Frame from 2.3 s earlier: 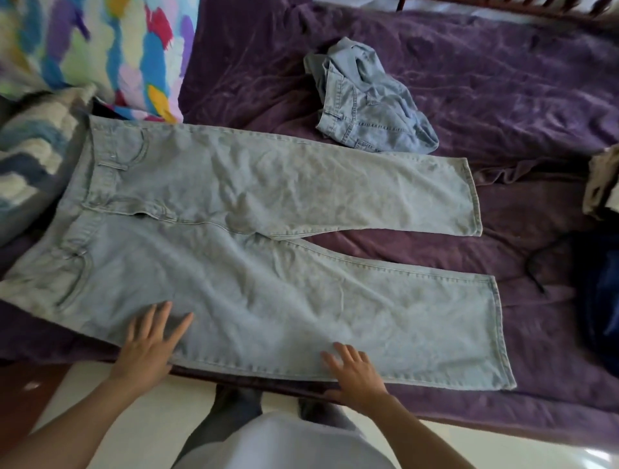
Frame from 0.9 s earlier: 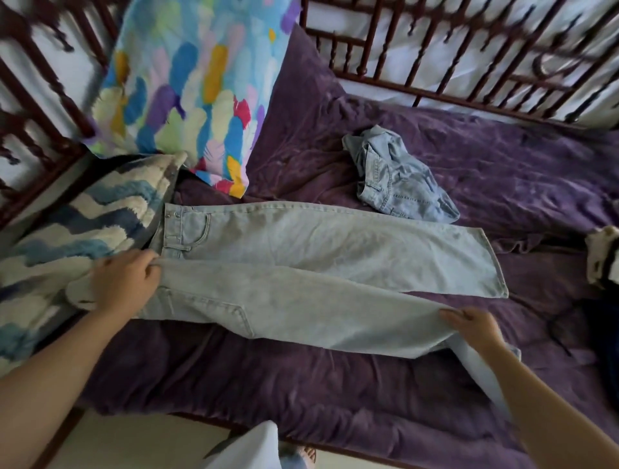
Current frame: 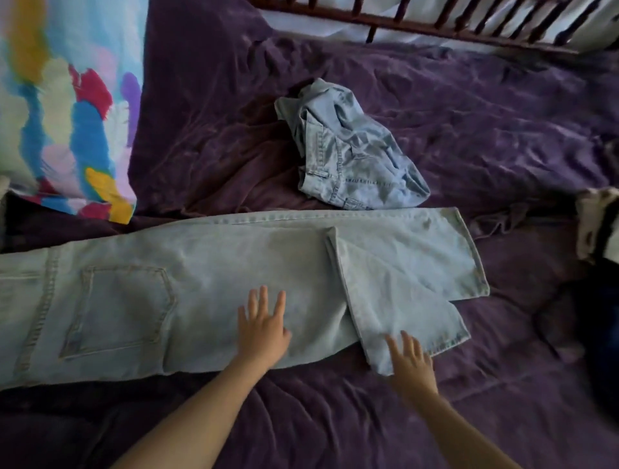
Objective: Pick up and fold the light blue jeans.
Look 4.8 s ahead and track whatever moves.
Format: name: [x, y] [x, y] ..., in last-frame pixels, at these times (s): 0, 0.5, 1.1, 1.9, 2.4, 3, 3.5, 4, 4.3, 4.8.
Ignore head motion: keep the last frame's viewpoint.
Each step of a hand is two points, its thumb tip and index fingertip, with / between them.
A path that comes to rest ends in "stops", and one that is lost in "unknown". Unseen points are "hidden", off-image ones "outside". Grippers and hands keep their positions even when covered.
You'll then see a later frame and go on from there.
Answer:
pale gray-blue jeans: [222, 290] [266, 290] [287, 293] [264, 295] [291, 292] [260, 294] [234, 296] [220, 292] [221, 293] [145, 287]
left hand: [286, 324]/[280, 286] [363, 318]/[320, 308] [307, 237]/[300, 218] [325, 267]/[308, 241] [290, 332]/[273, 309] [225, 335]/[223, 330] [145, 279]/[140, 252] [132, 343]/[131, 312] [129, 357]/[134, 324] outside/[53, 297]
right hand: [378, 400]/[390, 342] [461, 290]/[460, 284] [472, 274]/[470, 276] [468, 274]/[469, 276] [535, 301]/[538, 311] [374, 247]/[376, 246] [126, 330]/[129, 330] [304, 319]/[332, 304] [313, 329]/[324, 334] [6, 373]/[39, 338]

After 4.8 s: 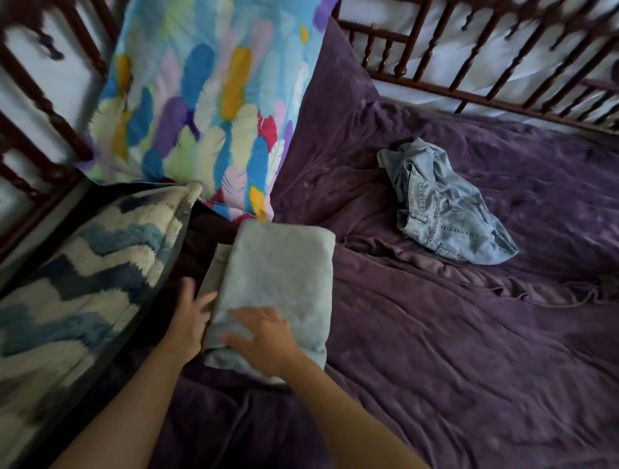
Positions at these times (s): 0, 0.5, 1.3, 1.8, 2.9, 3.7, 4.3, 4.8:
pale gray-blue jeans: [276, 290] [272, 284] [279, 290] [268, 308] [277, 288] [299, 263] [551, 370] outside
left hand: [199, 276]/[222, 284] [211, 295]/[203, 273] [234, 322]/[218, 308] [217, 323]/[202, 335] [230, 354]/[253, 334] [248, 346]/[283, 282] [502, 424]/outside outside
right hand: [222, 335]/[228, 313] [254, 420]/[254, 344] [263, 290]/[238, 261] [241, 266]/[234, 251] [272, 407]/[278, 323] [338, 310]/[314, 289] outside unknown

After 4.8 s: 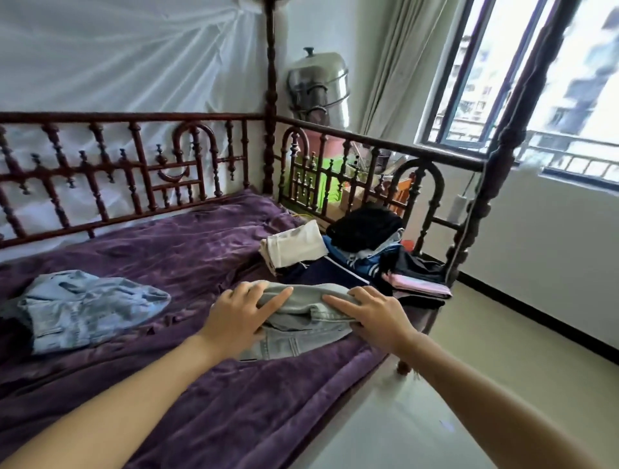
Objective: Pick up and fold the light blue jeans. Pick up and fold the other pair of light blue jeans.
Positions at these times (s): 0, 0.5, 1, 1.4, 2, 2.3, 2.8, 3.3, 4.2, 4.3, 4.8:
pale gray-blue jeans: [298, 319] [310, 260] [328, 279] [328, 279] [328, 279] [328, 279] hidden hidden hidden hidden hidden
light blue jeans with green tag: [87, 308] [87, 308] [87, 308] [87, 308] [87, 308] [87, 308] [87, 308] [87, 308] [99, 302] [91, 301] [83, 296]
left hand: [251, 348]/[287, 281] [297, 296]/[299, 250] [328, 296]/[319, 280] [284, 308]/[265, 294] [138, 450]/[90, 453] outside outside [20, 433]/outside [52, 339]/[51, 337] [57, 336]/[53, 335] [76, 321]/[68, 312]
right hand: [351, 341]/[324, 297] [354, 253]/[329, 226] [356, 270]/[344, 266] [316, 284]/[296, 277] [238, 344]/[202, 327] [183, 409]/[142, 392] [134, 353]/[107, 331] [122, 334]/[116, 323] [86, 348]/[89, 322] [81, 352]/[85, 323] [102, 307]/[93, 309]

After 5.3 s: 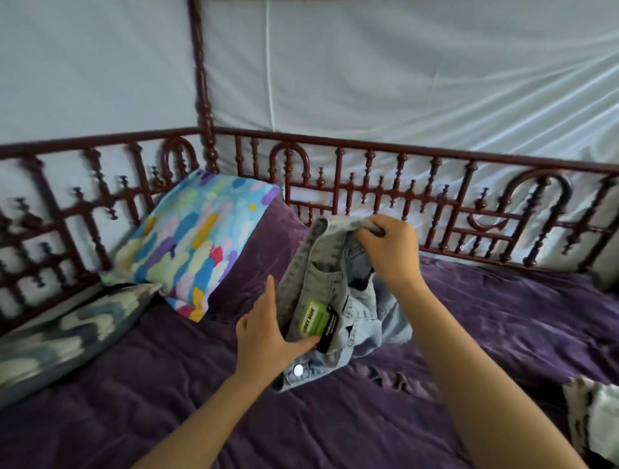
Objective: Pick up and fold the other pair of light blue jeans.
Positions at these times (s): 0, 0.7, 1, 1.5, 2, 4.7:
light blue jeans with green tag: [343, 300] [311, 288] [244, 291] [187, 384] [138, 345] [203, 453]
left hand: [326, 336]/[266, 271] [180, 230]/[180, 235] [132, 231]/[130, 224] [58, 406]/[64, 406] [17, 372]/[9, 347] outside
right hand: [362, 231]/[370, 244] [398, 221]/[409, 248] [268, 231]/[271, 255] [37, 435]/[34, 439] [137, 464]/[175, 414] outside

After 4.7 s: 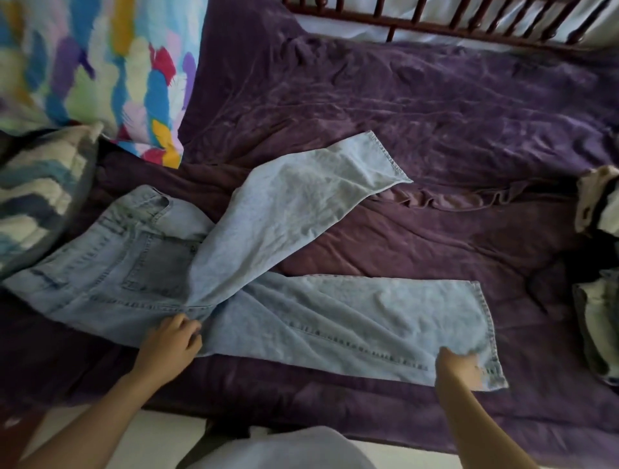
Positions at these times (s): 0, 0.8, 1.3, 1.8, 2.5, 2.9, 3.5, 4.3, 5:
light blue jeans with green tag: [247, 295] [226, 272] [206, 233] [213, 256] [145, 185] [150, 47] [205, 257] [226, 277] [242, 285]
left hand: [192, 352]/[190, 345] [150, 217]/[126, 191] [117, 174]/[119, 172] [61, 162]/[64, 153] outside outside [36, 269]/[19, 262] [187, 336]/[192, 311] [257, 381]/[249, 385]
right hand: [445, 357]/[466, 364] [286, 224]/[314, 228] [329, 194]/[332, 195] [330, 295]/[325, 297] [224, 224]/[224, 193] [315, 93]/[333, 93] [279, 292]/[277, 271] [314, 333]/[324, 336] [462, 351]/[457, 355]

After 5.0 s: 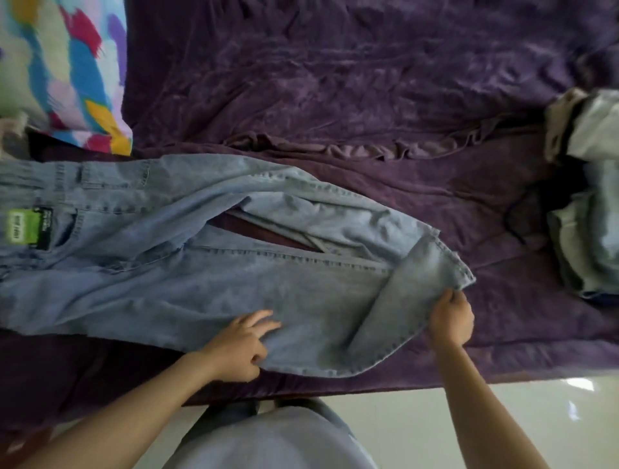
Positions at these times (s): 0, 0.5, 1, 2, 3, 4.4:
light blue jeans with green tag: [227, 266] [239, 270] [240, 295] [236, 249] [216, 245] [216, 245]
left hand: [259, 357]/[252, 362] [257, 377]/[254, 383] [251, 246]/[252, 236] [169, 217]/[168, 202] [142, 176]/[123, 137] [196, 205]/[187, 192]
right hand: [455, 293]/[451, 298] [494, 390]/[493, 394] [406, 263]/[419, 272] [345, 196]/[347, 179] [313, 168]/[333, 145] [371, 173]/[384, 150]

